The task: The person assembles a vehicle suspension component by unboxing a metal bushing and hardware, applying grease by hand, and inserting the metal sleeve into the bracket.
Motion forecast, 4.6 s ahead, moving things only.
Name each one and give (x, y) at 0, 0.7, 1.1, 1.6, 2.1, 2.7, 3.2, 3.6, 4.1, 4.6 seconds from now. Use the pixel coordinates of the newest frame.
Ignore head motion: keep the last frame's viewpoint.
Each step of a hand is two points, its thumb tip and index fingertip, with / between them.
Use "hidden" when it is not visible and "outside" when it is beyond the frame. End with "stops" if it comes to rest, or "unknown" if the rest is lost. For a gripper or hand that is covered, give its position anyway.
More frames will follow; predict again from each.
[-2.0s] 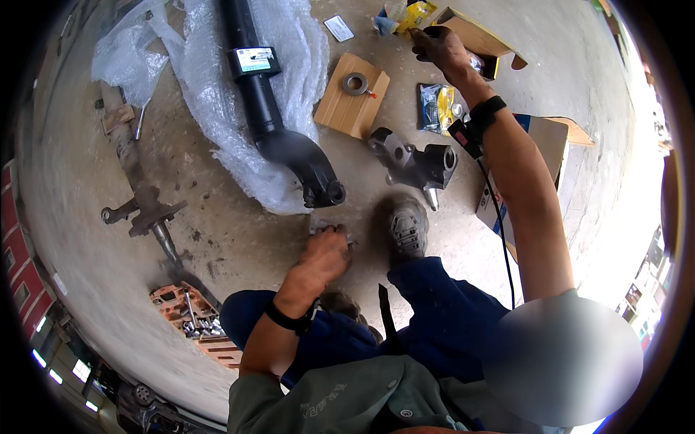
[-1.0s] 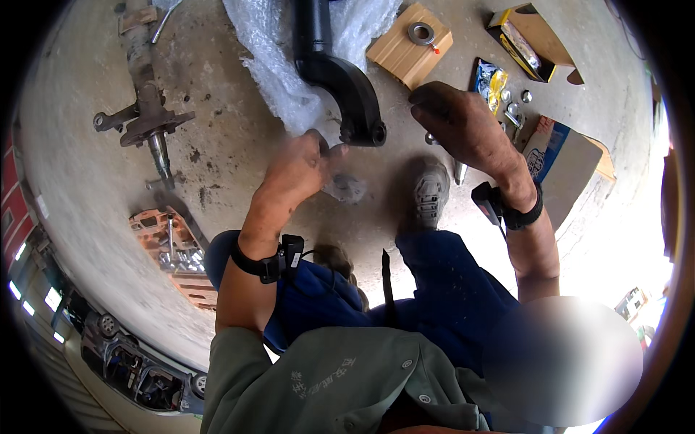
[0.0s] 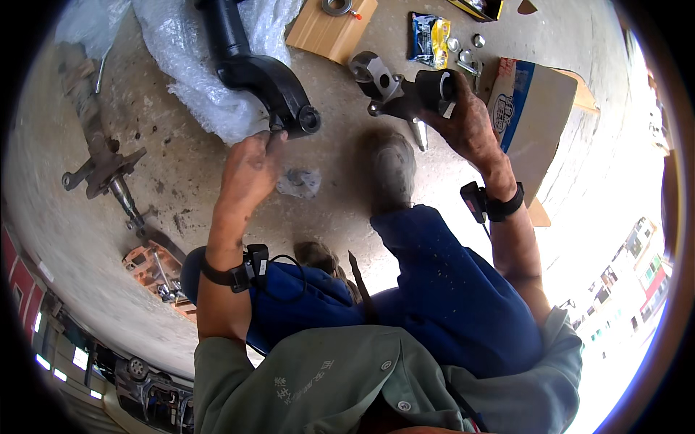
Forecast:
metal bearing ring with red-capped grease nipple: (337, 4) (337, 4) (337, 4) (337, 4) (337, 4) (337, 4) (337, 4) (331, 1) (295, 86) (312, 105)
black steering knuckle with spindle: (406, 95) (407, 94) (408, 94) (407, 95) (410, 93) (407, 89) (375, 107) stops
left hand: (281, 135)/(274, 146) (281, 136)/(272, 149) (280, 134)/(273, 148) (282, 135)/(275, 147) (280, 135)/(275, 147) (281, 137)/(276, 150) (284, 135)/(279, 149) (264, 123)/(262, 141) (300, 113)/(251, 73) (320, 131)/(277, 73)
right hand: (423, 114)/(446, 72) (423, 111)/(445, 71) (421, 111)/(443, 72) (422, 109)/(438, 76) (422, 110)/(439, 74) (422, 109)/(438, 75) (357, 3)/outside (340, 14)/outside (330, 107)/(283, 64) (349, 127)/(296, 80)

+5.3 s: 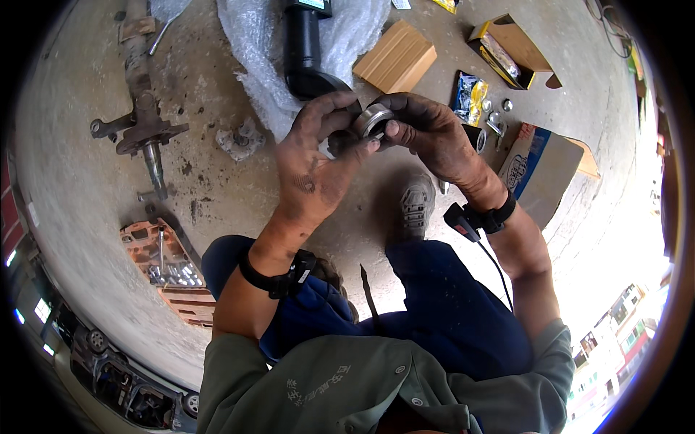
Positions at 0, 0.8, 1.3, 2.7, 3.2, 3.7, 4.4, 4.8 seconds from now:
metal bearing ring with red-capped grease nipple: (374, 123) (393, 133) (389, 138) (368, 136) (360, 140) stops
left hand: (373, 146)/(349, 98) (392, 155)/(374, 107) (393, 160)/(376, 113) (381, 161)/(368, 111) (357, 146)/(355, 120) (351, 134)/(349, 124) (338, 127)/(353, 129) (337, 127)/(351, 131)
right hand: (391, 129)/(372, 109) (398, 130)/(368, 128) (391, 139)/(369, 130) (380, 145)/(374, 123) (379, 157)/(375, 132) (374, 152)/(368, 131) (375, 122)/(374, 137) (374, 139)/(371, 135)

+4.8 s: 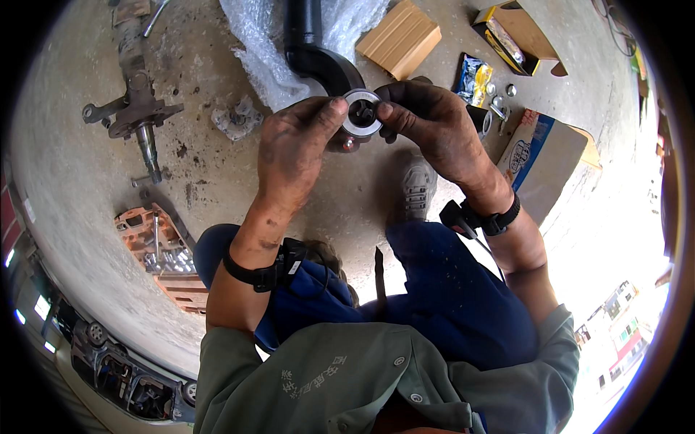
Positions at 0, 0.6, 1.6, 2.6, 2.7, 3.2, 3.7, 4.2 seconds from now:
metal bearing ring with red-capped grease nipple: (362, 112) (361, 116) (372, 117) (368, 115) (367, 113) (365, 110) (410, 173) (414, 161)
black steering knuckle with spindle: (480, 120) (480, 120) (480, 120) (480, 120) (480, 120) (480, 120) (480, 120) (449, 125)
left hand: (342, 99)/(355, 106) (343, 100)/(353, 110) (362, 116)/(368, 110) (362, 129)/(356, 94) (360, 131)/(354, 96) (361, 128)/(352, 102) (415, 177)/(411, 167) (418, 163)/(411, 153)
right hand: (381, 112)/(377, 111) (383, 124)/(373, 105) (390, 110)/(383, 104) (386, 130)/(389, 100) (383, 131)/(388, 103) (379, 133)/(384, 104) (429, 168)/(431, 165) (432, 148)/(433, 126)

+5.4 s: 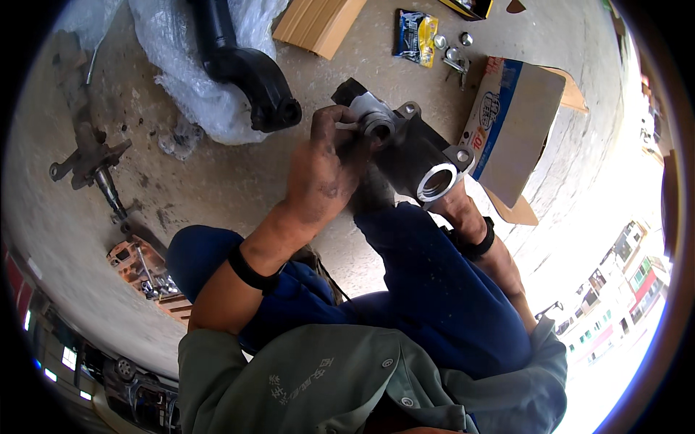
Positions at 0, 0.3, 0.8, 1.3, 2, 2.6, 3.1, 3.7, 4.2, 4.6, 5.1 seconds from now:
metal bearing ring with red-capped grease nipple: (377, 128) (375, 134) (405, 126) (387, 145) (386, 160) (373, 149) (382, 150) (387, 144) (383, 144) (385, 143) (388, 139)
black steering knuckle with spindle: (408, 152) (394, 158) (421, 144) (411, 164) (408, 191) (393, 180) (403, 179) (404, 175) (402, 174) (393, 174) (395, 171)
left hand: (373, 141)/(353, 117) (362, 148)/(337, 128) (379, 170)/(335, 84) (379, 184)/(406, 101) (367, 171)/(395, 119) (362, 168)/(387, 126) (375, 165)/(402, 115) (399, 151)/(370, 122) (380, 150)/(388, 135) (388, 140)/(380, 129) (396, 145)/(375, 130)
right hand: (394, 180)/(391, 153) (394, 199)/(394, 167) (413, 186)/(413, 150) (417, 185)/(420, 156) (407, 210)/(413, 165) (402, 210)/(410, 156) (411, 213)/(417, 176) (408, 212)/(413, 181) (409, 215)/(411, 184) (420, 204)/(420, 174) (420, 196)/(409, 167)

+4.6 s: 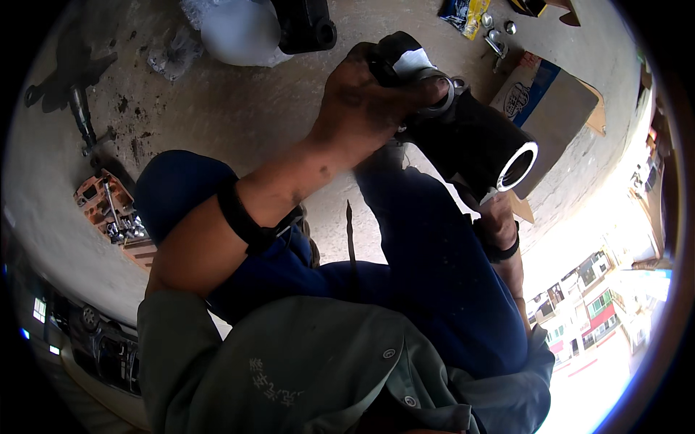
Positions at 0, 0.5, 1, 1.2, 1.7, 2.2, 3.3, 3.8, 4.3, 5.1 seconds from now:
metal bearing ring with red-capped grease nipple: (434, 93) (434, 91) (429, 95) (431, 98) (435, 91) (427, 91) (414, 91) (411, 87) (410, 91) (402, 89)
black steering knuckle with spindle: (456, 127) (458, 124) (452, 126) (448, 130) (451, 123) (447, 121) (433, 121) (425, 121) (423, 129) (423, 118)
left hand: (444, 90)/(428, 79) (444, 99)/(417, 78) (441, 97)/(415, 83) (439, 96)/(408, 83) (439, 98)/(403, 70) (430, 93)/(401, 69) (418, 100)/(399, 74) (420, 99)/(408, 86) (424, 99)/(413, 88) (413, 100)/(393, 73)
right hand: (440, 171)/(450, 139) (440, 163)/(441, 128) (434, 172)/(442, 139) (431, 168)/(439, 127) (437, 149)/(437, 121) (442, 148)/(442, 116) (421, 163)/(430, 126) (415, 159)/(423, 123) (415, 165)/(429, 139) (415, 162)/(423, 127)

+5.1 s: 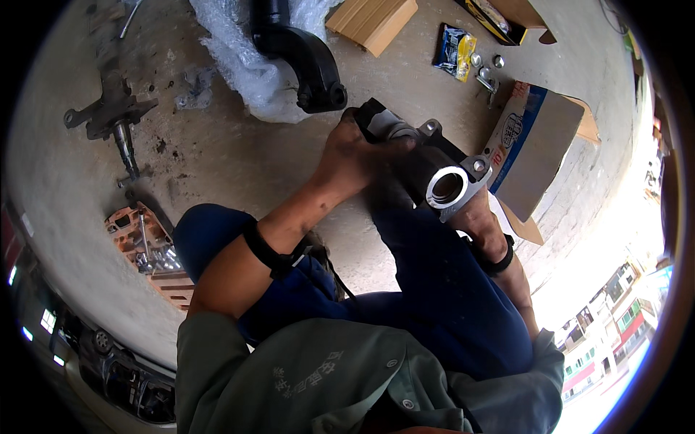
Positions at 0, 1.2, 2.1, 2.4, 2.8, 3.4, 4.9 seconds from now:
metal bearing ring with red-capped grease nipple: (402, 138) (403, 134) (416, 127) (414, 127) (413, 129) (409, 133) (337, 140)
black steering knuckle with spindle: (421, 161) (417, 162) (439, 156) (438, 156) (438, 155) (434, 159) (356, 158)
left hand: (410, 146)/(393, 125) (417, 144)/(401, 123) (398, 147)/(424, 93) (397, 149)/(424, 93) (396, 150)/(423, 94) (400, 152)/(417, 98) (330, 141)/(322, 136)
right hand: (419, 199)/(423, 168) (415, 198)/(427, 175) (422, 184)/(428, 148) (426, 178)/(429, 149) (425, 175)/(430, 143) (421, 178)/(426, 148) (359, 183)/(351, 160)

